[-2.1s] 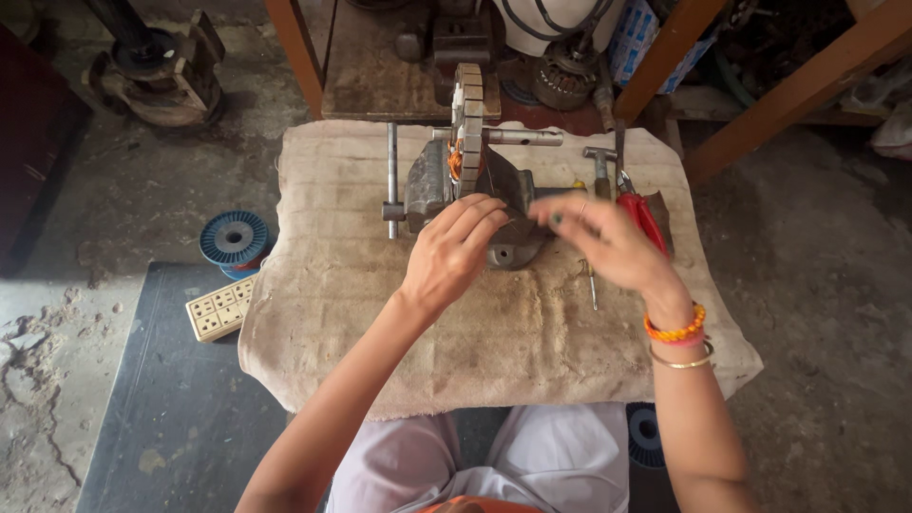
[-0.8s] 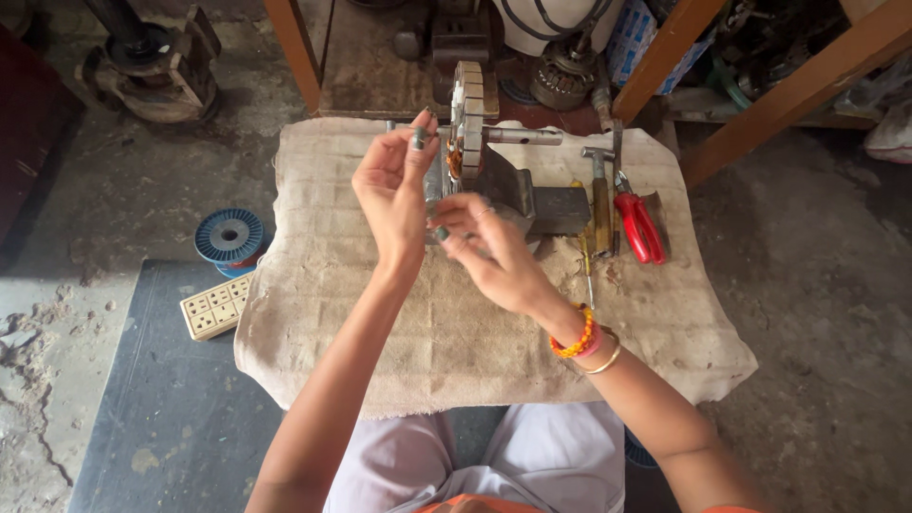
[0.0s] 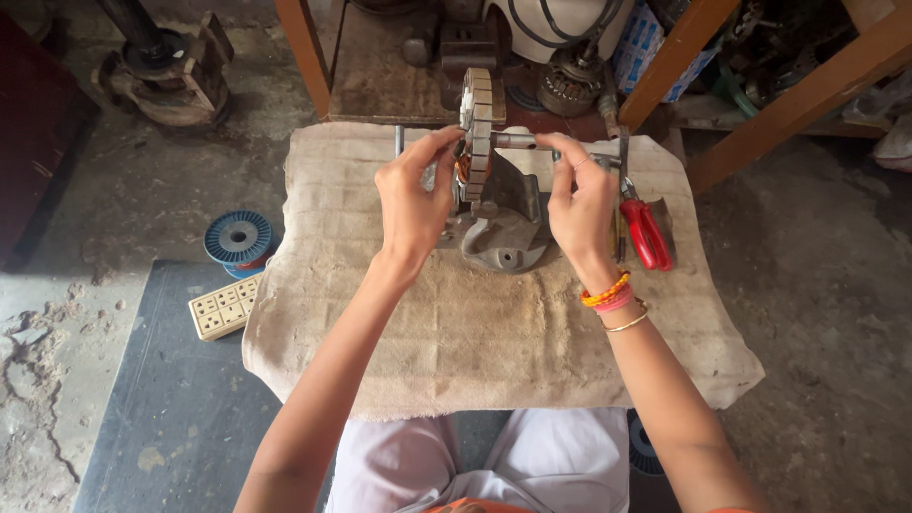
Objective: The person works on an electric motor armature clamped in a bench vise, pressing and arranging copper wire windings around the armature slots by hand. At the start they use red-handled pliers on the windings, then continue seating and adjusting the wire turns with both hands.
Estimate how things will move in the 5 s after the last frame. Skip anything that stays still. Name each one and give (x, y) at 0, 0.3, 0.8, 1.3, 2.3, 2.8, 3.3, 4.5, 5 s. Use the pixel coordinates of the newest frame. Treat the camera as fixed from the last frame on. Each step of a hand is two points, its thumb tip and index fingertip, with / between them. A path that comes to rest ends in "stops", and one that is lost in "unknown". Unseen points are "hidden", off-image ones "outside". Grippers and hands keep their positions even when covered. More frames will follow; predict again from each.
thin copper wire: (499, 138) (504, 177) (492, 197) (495, 200) (488, 200) (487, 203) (465, 169) (469, 160) (495, 147)
left hand: (448, 153)/(456, 128) (432, 167)/(440, 136) (465, 231)/(489, 208) (478, 222)/(496, 206) (481, 251)/(504, 234) (476, 253)/(497, 234) (444, 170)/(450, 163) (435, 156)/(426, 111) (446, 161)/(446, 127)
right hand: (562, 156)/(543, 138) (548, 211)/(523, 197) (521, 252)/(495, 234) (517, 195)/(490, 167) (495, 219)/(487, 193) (505, 214)/(488, 198) (511, 180)/(503, 171) (496, 165)/(483, 159) (539, 153)/(521, 145)

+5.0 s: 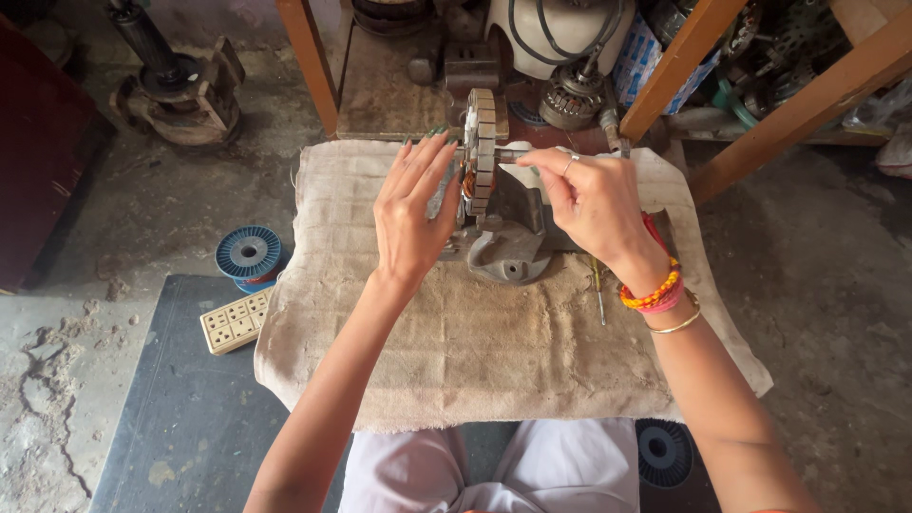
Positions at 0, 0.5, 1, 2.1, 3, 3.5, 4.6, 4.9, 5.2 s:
thin copper wire: (499, 161) (510, 154) (524, 205) (465, 181) (462, 179) (501, 155) (507, 199) (500, 210) (466, 182)
left hand: (451, 176)/(451, 142) (449, 196)/(461, 158) (484, 238)/(511, 212) (441, 176)/(452, 174) (446, 167)/(451, 146) (442, 176)/(463, 138) (496, 246)/(518, 230) (466, 223)/(478, 222) (424, 182)/(436, 185)
right hand: (542, 167)/(525, 159) (556, 162)/(536, 156) (568, 240)/(548, 243) (541, 203)/(502, 178) (474, 217)/(457, 201) (541, 165)/(526, 155) (570, 204)/(539, 188) (555, 200)/(509, 194) (555, 190)/(507, 177)

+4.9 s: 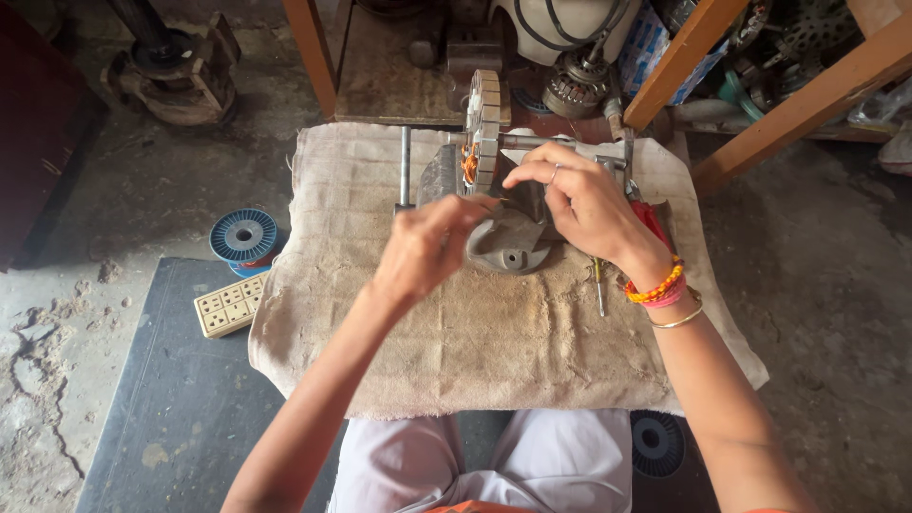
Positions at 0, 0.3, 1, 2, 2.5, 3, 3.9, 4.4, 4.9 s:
thin copper wire: (500, 198) (467, 169) (455, 150) (511, 159) (500, 195) (491, 178) (452, 155) (501, 134) (502, 133)
left hand: (465, 211)/(477, 210) (423, 168)/(436, 171) (428, 134)/(433, 137) (449, 168)/(457, 131) (483, 224)/(504, 198) (455, 184)/(465, 189) (437, 147)/(439, 135) (452, 165)/(461, 127) (445, 178)/(456, 132)
right hand: (557, 189)/(510, 182) (556, 179)/(509, 165) (525, 168)/(516, 131) (550, 177)/(526, 167) (537, 238)/(515, 226) (543, 194)/(508, 171) (463, 212)/(460, 162) (540, 147)/(519, 134) (551, 147)/(521, 130)

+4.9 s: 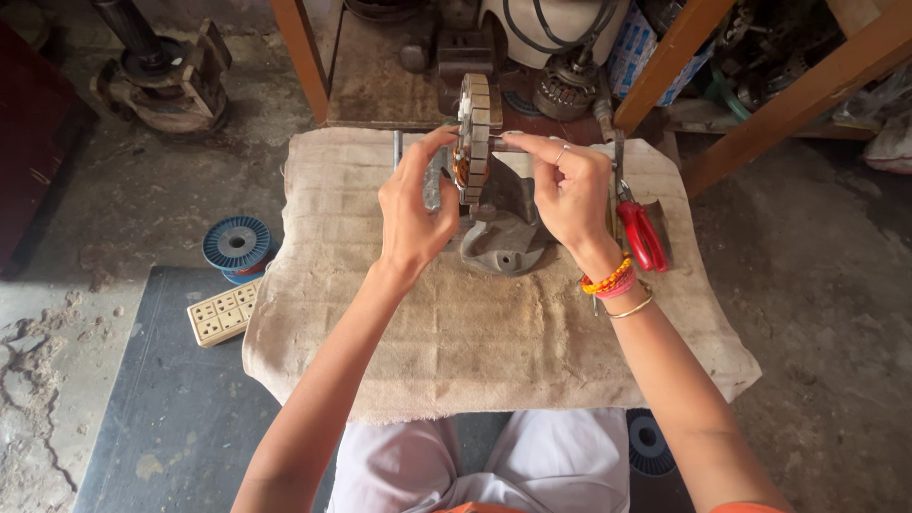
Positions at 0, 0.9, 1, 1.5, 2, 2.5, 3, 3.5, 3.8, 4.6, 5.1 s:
thin copper wire: (493, 135) (496, 197) (495, 193) (479, 182) (447, 166) (462, 171) (502, 148) (525, 166) (533, 212) (482, 195) (454, 164)
left hand: (438, 181)/(447, 135) (479, 226)/(498, 200) (483, 227)/(497, 202) (446, 185)/(449, 190) (409, 156)/(413, 161) (454, 156)/(460, 137) (440, 162)/(449, 134) (486, 218)/(509, 192) (498, 225)/(521, 191) (455, 207)/(464, 200) (423, 157)/(427, 164)
right hand: (543, 149)/(512, 133) (537, 249)/(511, 235) (529, 260)/(502, 246) (536, 201)/(500, 180) (531, 188)/(494, 160) (469, 204)/(459, 177) (548, 155)/(523, 152) (571, 192)/(566, 194) (571, 212)/(556, 224) (544, 195)/(499, 188) (540, 189)/(499, 170)

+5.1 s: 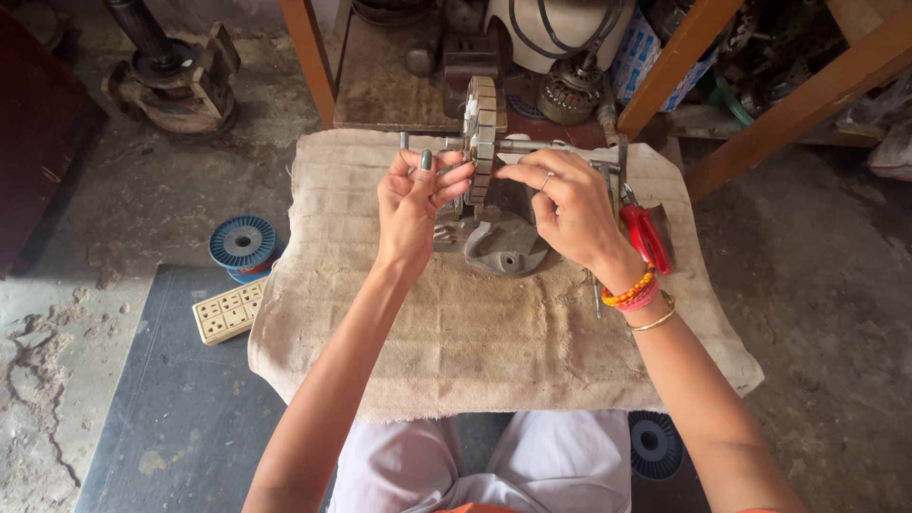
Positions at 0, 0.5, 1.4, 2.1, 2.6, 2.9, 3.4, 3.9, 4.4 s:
thin copper wire: (459, 167) (445, 159) (455, 137) (527, 153) (585, 195) (516, 186) (477, 182) (455, 167) (484, 143)
left hand: (428, 159)/(432, 166) (409, 147)/(413, 154) (418, 131)/(420, 136) (445, 153)/(450, 138) (526, 224)/(562, 181) (521, 235)/(540, 213) (465, 184)/(467, 179) (426, 150)/(431, 149) (430, 141)/(431, 137)
right hand: (544, 192)/(504, 173) (539, 192)/(518, 164) (566, 146)/(550, 148) (613, 166)/(595, 159) (645, 222)/(632, 220) (629, 206)/(614, 169) (550, 193)/(507, 175) (539, 193)/(503, 165) (548, 146)/(523, 154)

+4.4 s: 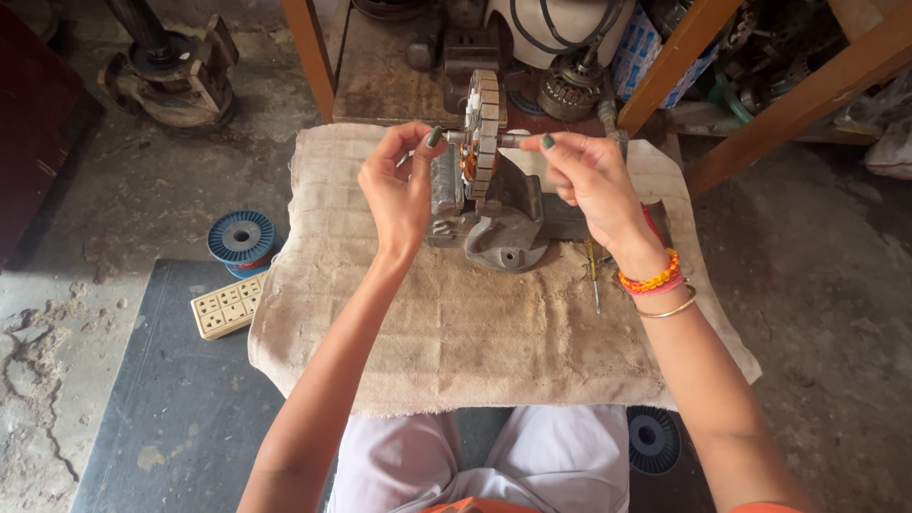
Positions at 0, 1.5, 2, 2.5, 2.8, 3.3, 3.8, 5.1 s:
thin copper wire: (484, 138) (510, 190) (461, 165) (464, 163) (487, 162) (511, 142) (515, 184) (464, 161)
left hand: (430, 136)/(431, 131) (497, 233)/(515, 224) (433, 156)/(434, 164) (449, 149)/(454, 144) (455, 143)/(460, 130) (459, 148)/(465, 123) (496, 223)/(518, 193) (442, 143)/(447, 147)
right hand: (548, 142)/(523, 149) (552, 206)/(513, 184) (550, 187)/(508, 162) (489, 201)/(475, 168) (512, 161)/(499, 162) (561, 157)/(540, 147) (559, 220)/(536, 213) (498, 196)/(489, 155)

